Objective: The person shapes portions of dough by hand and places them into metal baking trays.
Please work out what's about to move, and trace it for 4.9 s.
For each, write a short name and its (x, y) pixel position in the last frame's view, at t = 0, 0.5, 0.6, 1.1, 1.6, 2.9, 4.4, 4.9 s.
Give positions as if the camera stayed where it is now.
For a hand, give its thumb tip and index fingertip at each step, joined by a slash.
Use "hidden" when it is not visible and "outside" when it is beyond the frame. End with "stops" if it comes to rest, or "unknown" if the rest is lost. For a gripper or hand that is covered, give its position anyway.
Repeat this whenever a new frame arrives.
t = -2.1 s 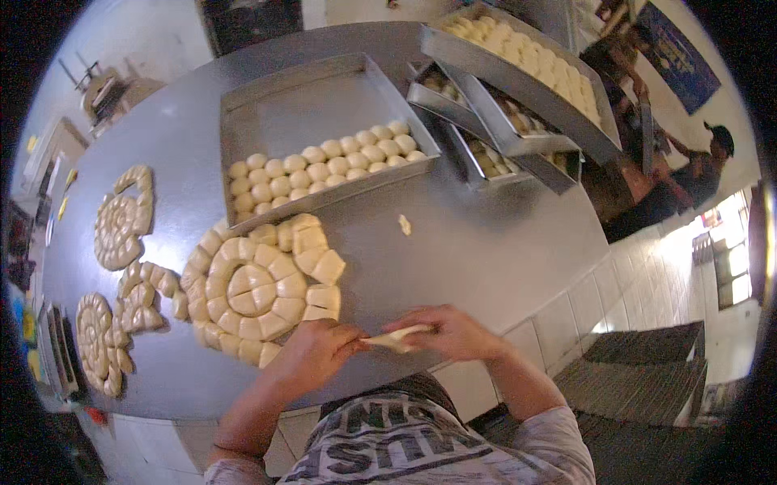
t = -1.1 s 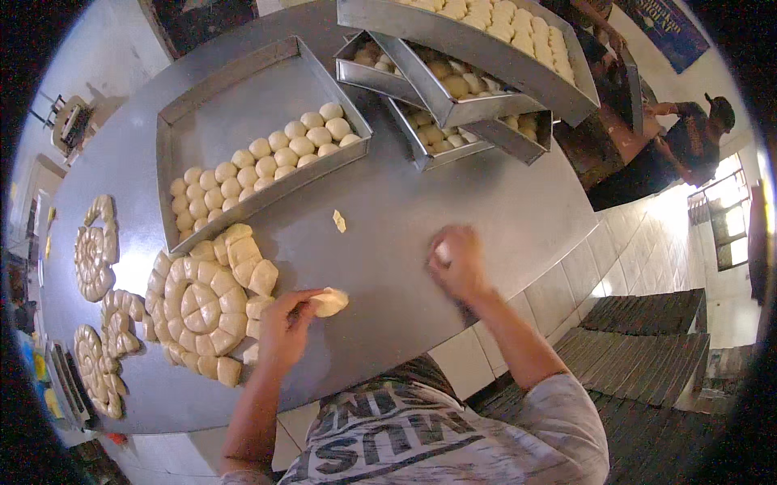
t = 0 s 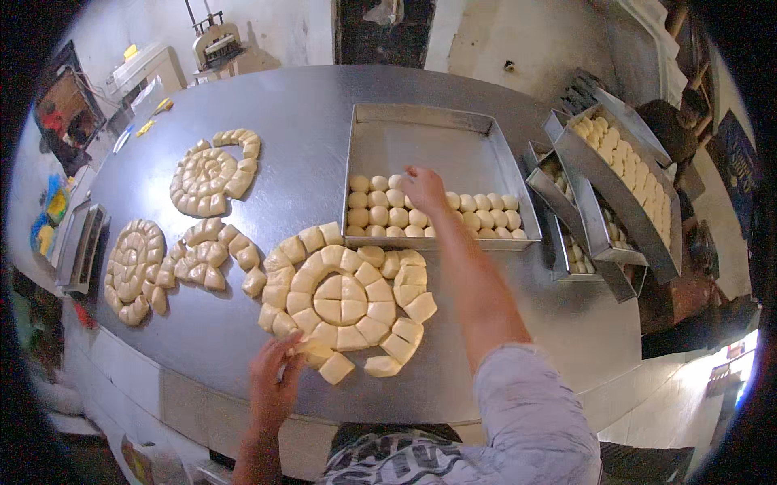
stack of metal trays filled with dough balls: (607, 194) (607, 194) (607, 194) (607, 194) (607, 194) (591, 199) (611, 231) (614, 236)
dough portion: (402, 181) (386, 172) stops
dough portion: (311, 350) (517, 352) (540, 366) (562, 323) (567, 344) hidden (402, 167) (402, 167)
left hand: (305, 356)/(304, 338) (414, 336)/(414, 329) (453, 313)/(452, 305) (491, 316)/(497, 289) (461, 343)/(465, 326) (552, 184)/(531, 185) (561, 218)/(528, 202) (541, 229)/(519, 218)
right hand: (412, 172)/(418, 169) (511, 363)/(508, 346) (546, 359)/(550, 343) (554, 322)/(564, 318) (560, 344)/(568, 334) (645, 251)/(645, 255) (665, 256)/(664, 261) (668, 255)/(668, 261)

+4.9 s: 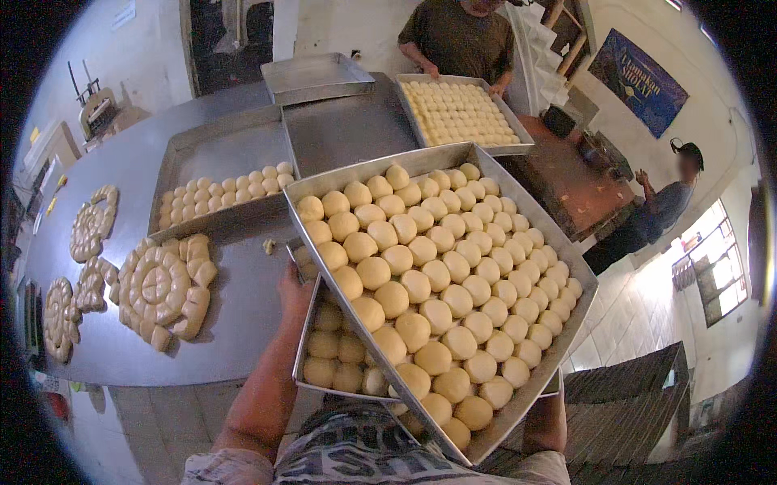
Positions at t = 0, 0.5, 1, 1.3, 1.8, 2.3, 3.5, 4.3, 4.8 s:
stack of metal trays filled with dough balls: (431, 291) (442, 247) (450, 209) (456, 202) (407, 276) stops
dough portion: hidden hidden hidden hidden hidden hidden (189, 365) (268, 365) (321, 361)
dough portion: hidden hidden hidden hidden hidden hidden (158, 360) (201, 362) (177, 363)
left hand: (318, 273)/(300, 254) (332, 201)/(328, 195) (239, 343)/(254, 335) (247, 454)/(255, 451) (187, 436)/(190, 432) (144, 401)/(147, 399) (150, 364)/(146, 351) (205, 374)/(199, 357) (188, 363)/(177, 364)
right hand: (554, 307)/(556, 309) (523, 298)/(530, 300) (507, 282)/(518, 288) (514, 300)/(521, 298) (281, 311)/(291, 292) (239, 321)/(239, 305) (197, 369)/(194, 358) (317, 334)/(331, 332) (307, 361)/(314, 356)

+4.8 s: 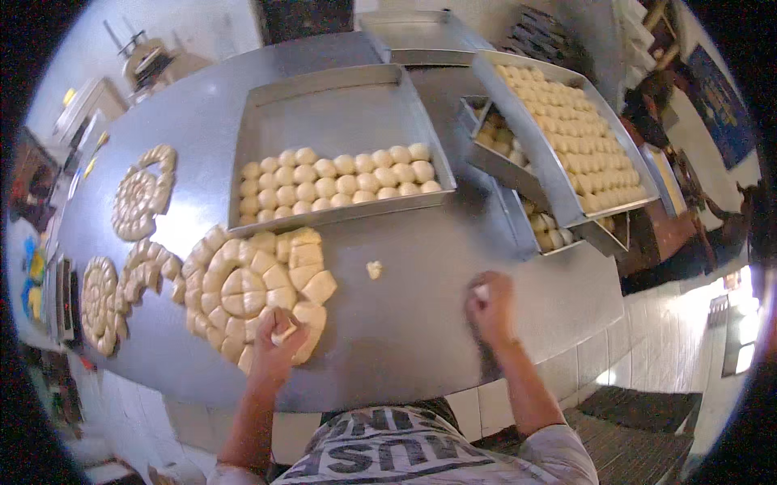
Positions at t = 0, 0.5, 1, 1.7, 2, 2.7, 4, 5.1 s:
dough portion: (482, 292) (453, 160) (320, 152) stops
dough portion: (283, 332) (212, 355) (255, 323) (465, 276) (466, 284) (336, 147) stops
dough portion: hidden hidden hidden (157, 335) (180, 333) (219, 339) (468, 277) (351, 148)
dough portion: hidden hidden hidden hidden hidden hidden (191, 320) (440, 322)
left hand: (306, 326)/(285, 331) (229, 350)/(215, 345) (265, 336)/(275, 317) (157, 332)/(147, 321) (190, 319)/(191, 325) (227, 329)/(223, 328) (203, 309)/(195, 309) (200, 288)/(198, 275)
right hand: (471, 290)/(480, 279) (471, 153)/(472, 139) (267, 315)/(262, 291) (457, 271)/(469, 261) (443, 290)/(453, 280) (357, 140)/(362, 137) (458, 271)/(467, 267) (427, 331)/(428, 309)

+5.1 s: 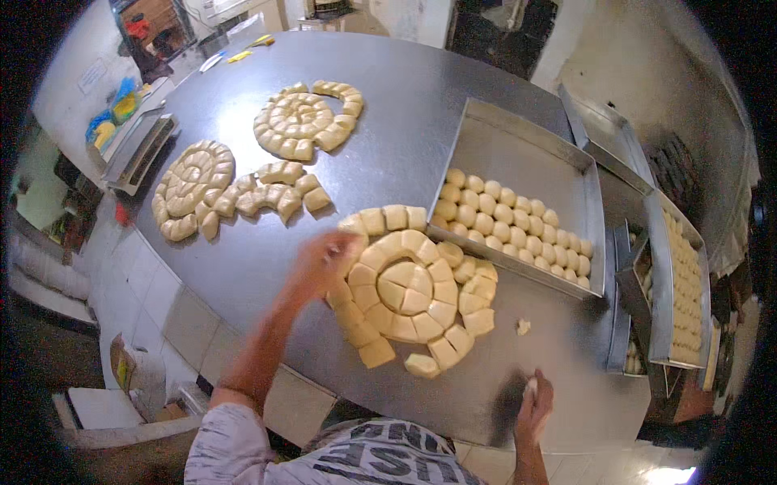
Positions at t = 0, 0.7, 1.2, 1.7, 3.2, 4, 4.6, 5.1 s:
dough portion: (532, 387) (520, 362) (579, 318) (555, 217) stops
dough portion: (350, 246) (342, 244) (337, 288) (442, 321) (586, 319) (568, 220) stops
dough portion: hidden hidden hidden hidden (294, 291) (519, 393) (543, 386) (560, 381)
dough portion: hidden hidden hidden hidden hidden (305, 188) (293, 179) (305, 255)
left hand: (349, 253)/(351, 239) (362, 254)/(358, 247) (367, 296)/(359, 277) (440, 339)/(438, 320) (324, 290)/(318, 283) (324, 227)/(326, 222) (309, 186)/(304, 175) (320, 255)/(317, 252)
right hand: (525, 390)/(534, 374) (527, 352)/(540, 346) (588, 324)/(592, 315) (461, 321)/(460, 291) (599, 320)/(601, 311) (515, 396)/(524, 378) (551, 339)/(561, 341) (557, 380)/(572, 371)

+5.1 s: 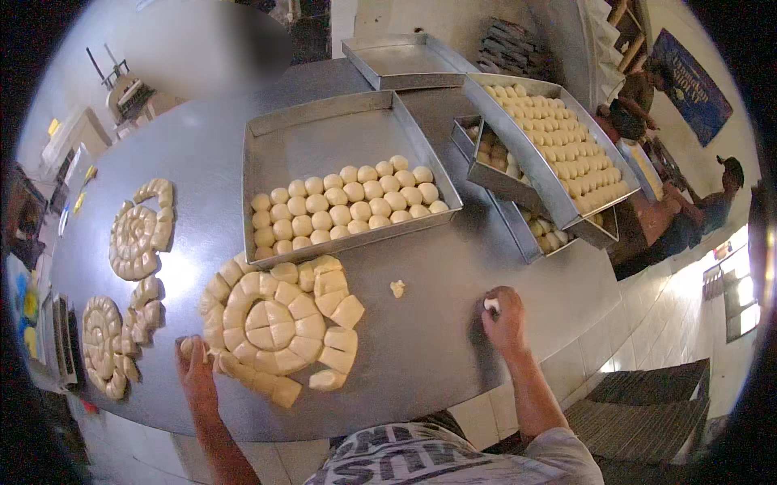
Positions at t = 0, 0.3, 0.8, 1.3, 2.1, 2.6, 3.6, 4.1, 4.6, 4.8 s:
dough portion: (490, 304) (454, 109) (409, 162) stops
dough portion: (188, 348) (233, 370) (346, 345) (444, 336) (482, 283) (392, 145) (260, 188) stops
dough portion: hidden hidden hidden (141, 337) (200, 371) (208, 389) (402, 328) (482, 290) (409, 185) (314, 135)
dough portion: hidden hidden hidden hidden hidden hidden (156, 308) (208, 372) (219, 381) (238, 362)
left hand: (198, 341)/(196, 340) (245, 361)/(241, 359) (302, 356)/(325, 342) (150, 334)/(132, 331) (208, 379)/(191, 362) (218, 381)/(211, 376) (156, 310)/(143, 303) (211, 371)/(204, 362) (225, 395)/(207, 375) (242, 378)/(228, 352)
right hand: (482, 309)/(491, 292) (458, 109)/(465, 94) (351, 360)/(338, 337) (432, 340)/(441, 321) (472, 282)/(481, 272) (402, 136)/(404, 124) (438, 304)/(450, 295) (470, 290)/(482, 276) (426, 171)/(427, 150) (316, 138)/(324, 128)

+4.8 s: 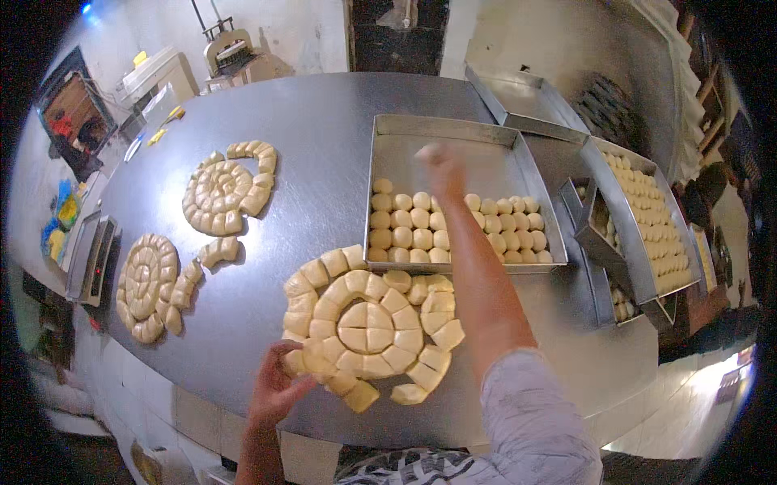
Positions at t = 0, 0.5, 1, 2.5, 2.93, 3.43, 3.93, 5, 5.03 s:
dough portion: (426, 154) (381, 188) stops
dough portion: (303, 360) (439, 366) (507, 375) (400, 187) stops
dough portion: hidden (309, 343) (323, 339) (276, 338) (507, 348) (519, 374) hidden (523, 324) (519, 317)
dough portion: hidden hidden hidden hidden hidden (203, 302) (275, 352) (302, 338) (305, 336)
left hand: (310, 379)/(301, 350) (304, 350)/(308, 336) (335, 355)/(329, 330) (263, 339)/(273, 330) (227, 290)/(224, 272) (209, 304)/(198, 289) (285, 344)/(274, 351) (315, 347)/(302, 332) (315, 347)/(302, 334)
right hand: (429, 158)/(437, 150) (433, 371)/(433, 354) (497, 376)/(510, 364) (404, 180)/(408, 175) (492, 350)/(499, 329) (515, 365)/(525, 356) (541, 346)/(548, 338) (496, 345)/(505, 337) (494, 344)/(503, 336)

